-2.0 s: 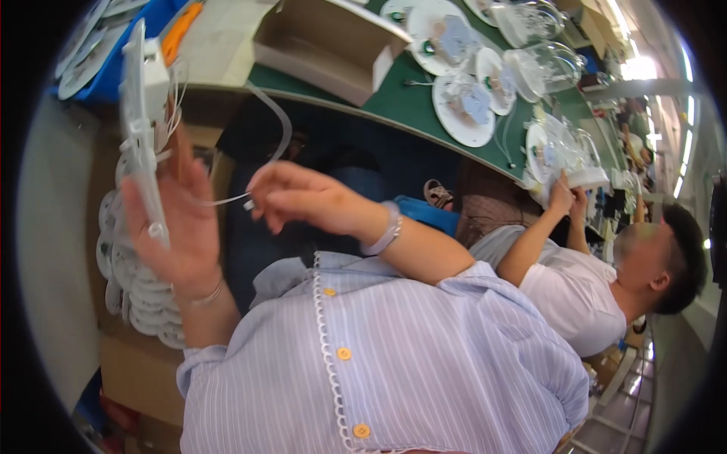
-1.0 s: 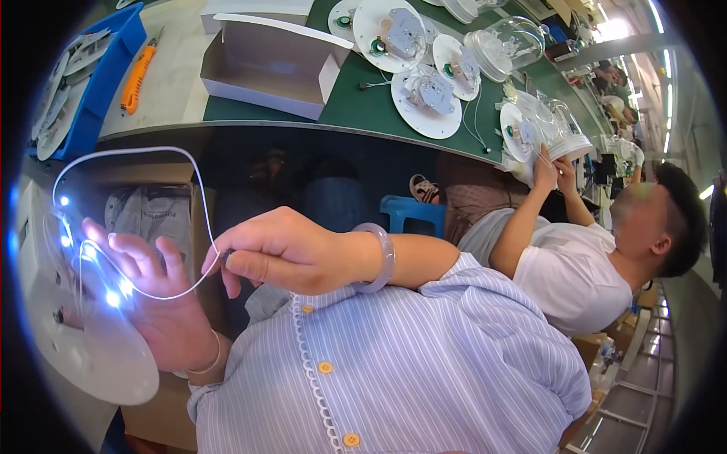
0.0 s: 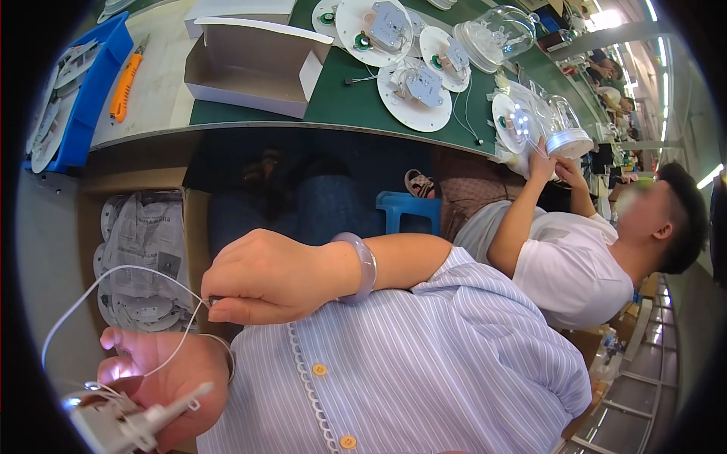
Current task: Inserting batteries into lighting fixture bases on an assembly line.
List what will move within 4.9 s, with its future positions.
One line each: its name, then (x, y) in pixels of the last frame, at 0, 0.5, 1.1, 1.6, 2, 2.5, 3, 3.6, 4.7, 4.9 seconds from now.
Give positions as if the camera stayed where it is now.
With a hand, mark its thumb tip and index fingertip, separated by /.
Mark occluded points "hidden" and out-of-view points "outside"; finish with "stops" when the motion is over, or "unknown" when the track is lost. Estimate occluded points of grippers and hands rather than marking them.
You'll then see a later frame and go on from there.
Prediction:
round white lamp base: (131, 418) (155, 240) (460, 24) (445, 47) stops
empty white cardboard box: (254, 68) (254, 68) (254, 68) (254, 68) (247, 70) (191, 173) outside hidden hidden hidden
left hand: (158, 453)/(102, 430) (153, 386)/(116, 302) (191, 237)/(185, 208) (203, 229)/(200, 206) (203, 252)/(177, 216) (175, 229)/(184, 199) outside outside (146, 281)/(130, 272) (185, 305)/(163, 289)
right hand: (220, 325)/(224, 307) (284, 293)/(190, 224) (465, 54)/(478, 30) (408, 80)/(433, 50) (316, 75)/(312, 63) (351, 176)/(326, 128) (240, 86)/(210, 78) (229, 79)/(212, 69) (354, 200)/(348, 177) (341, 213)/(333, 192)

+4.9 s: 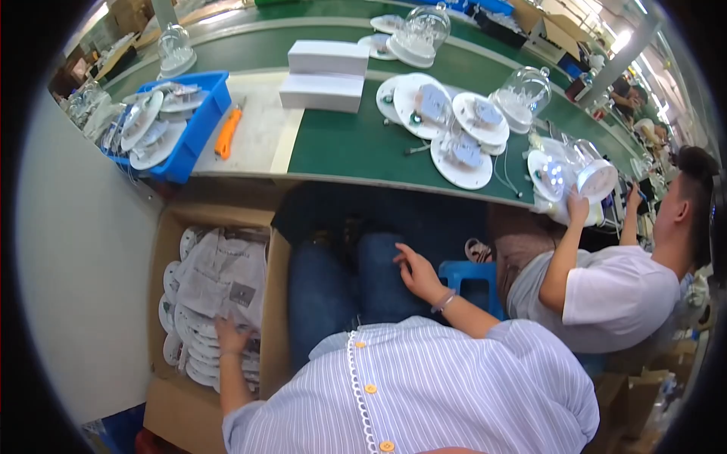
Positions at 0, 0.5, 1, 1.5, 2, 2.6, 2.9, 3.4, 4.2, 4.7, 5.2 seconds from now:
white box of batteries: (321, 93) (321, 93) (321, 89) (322, 90) (318, 93) (325, 143) (330, 142) (337, 137) (334, 138) (338, 141) (332, 134)
left hand: (246, 332)/(228, 313) (222, 347)/(208, 336) (225, 366)/(203, 365) (228, 369)/(209, 369) stops
right hand: (406, 265)/(401, 246) (384, 257)/(374, 238) (345, 109)/(339, 83) (335, 112)/(336, 77) (332, 107)/(327, 84) (338, 143)/(332, 121) (342, 145)/(332, 120) (340, 96)/(341, 94) (333, 103)/(336, 105) (332, 114)/(334, 106) (382, 112)/(382, 101)

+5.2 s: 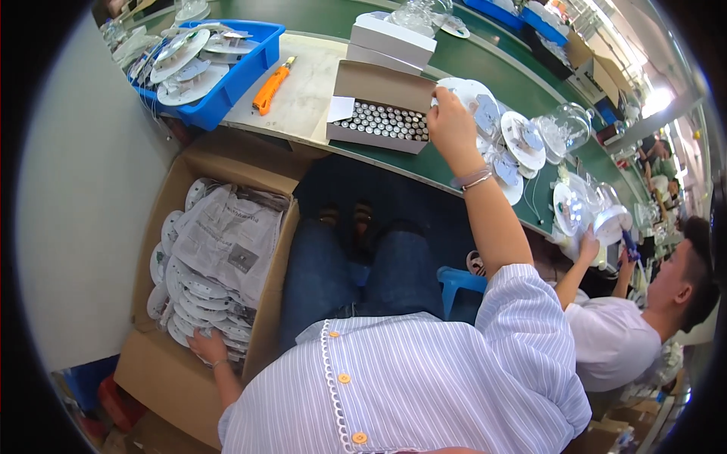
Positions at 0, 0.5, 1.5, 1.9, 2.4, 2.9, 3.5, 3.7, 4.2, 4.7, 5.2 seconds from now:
round white lamp base: hidden hidden (197, 332) (171, 325) (250, 248) (315, 224) (369, 241) (369, 249) (366, 250) (343, 227) (341, 234)
gold and blue AA battery: hidden hidden hidden hidden hidden (427, 111) (384, 247) (384, 250) (377, 258) (354, 234) (349, 238)
left hand: (211, 332)/(194, 329) (212, 334)/(201, 332) (177, 342)/(171, 340) (160, 350)/(155, 342) (225, 296)/(231, 266) (290, 245)/(303, 224) (355, 259)/(359, 241) (350, 263)/(354, 244) (346, 264)/(349, 247) (327, 246)/(329, 228) (323, 248)/(329, 233)
right hand: (434, 110)/(436, 99) (425, 127)/(423, 128) (396, 121)/(394, 121) (406, 115)/(408, 118) (406, 116)/(407, 112) (433, 101)/(423, 108) (396, 246)/(390, 229) (397, 238)/(402, 199) (384, 248)/(389, 216) (371, 206)/(378, 184) (393, 117)/(399, 109)

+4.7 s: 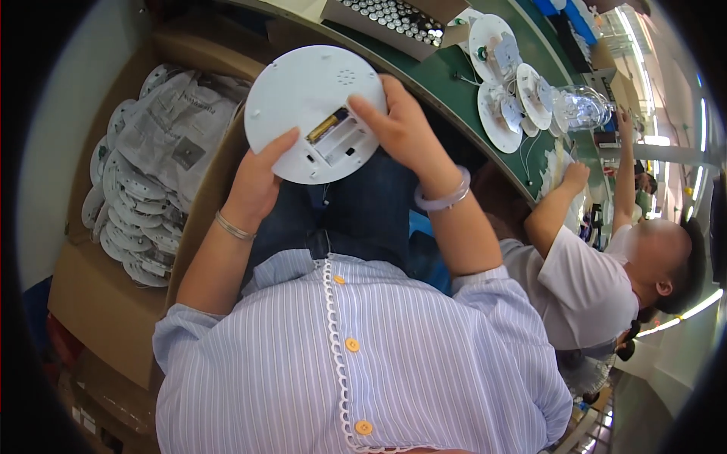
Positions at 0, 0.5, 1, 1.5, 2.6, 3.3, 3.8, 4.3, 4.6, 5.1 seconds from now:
round white lamp base: (316, 113) (311, 125) (304, 118) (296, 113) (294, 119) (287, 112) (286, 119) (282, 122) (290, 120) (298, 120)
gold and blue AA battery: (327, 125) (319, 132) (315, 123) (314, 117) (313, 120) (307, 115) (299, 121) (294, 121) (304, 122) (314, 125)
gold and blue AA battery: hidden hidden hidden (339, 115) (327, 123) (320, 116) (312, 124) (307, 124) (316, 127) (324, 131)
gold and blue AA battery: hidden hidden hidden hidden hidden hidden hidden (425, 22) (346, 118) (337, 137)
left hand: (291, 130)/(298, 114) (284, 136)/(295, 124) (275, 130)/(291, 119) (286, 130)/(295, 115) (288, 147)/(297, 128) (277, 142)/(285, 122) (270, 141)/(280, 125) (269, 138)/(284, 124) (274, 138)/(289, 124) (276, 139)/(290, 123)
right hand: (359, 95)/(372, 75) (407, 20)/(415, 17) outside (324, 116)/(337, 117) (330, 127)/(334, 111) (323, 121)/(331, 101) (406, 21)/(410, 16) (434, 5)/(420, 9) (346, 126)/(348, 108) (341, 116)/(344, 99)

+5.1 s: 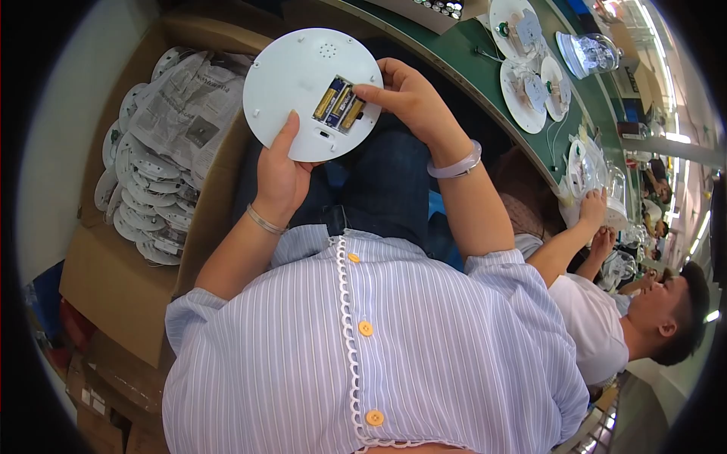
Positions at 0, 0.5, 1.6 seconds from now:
round white lamp base: (312, 94) (314, 81) (160, 119)
left hand: (289, 113)/(304, 98) (280, 98)/(304, 84) (121, 212)/(119, 178)
right hand: (357, 90)/(360, 73) (384, 72)/(369, 58) (384, 150)/(355, 105)

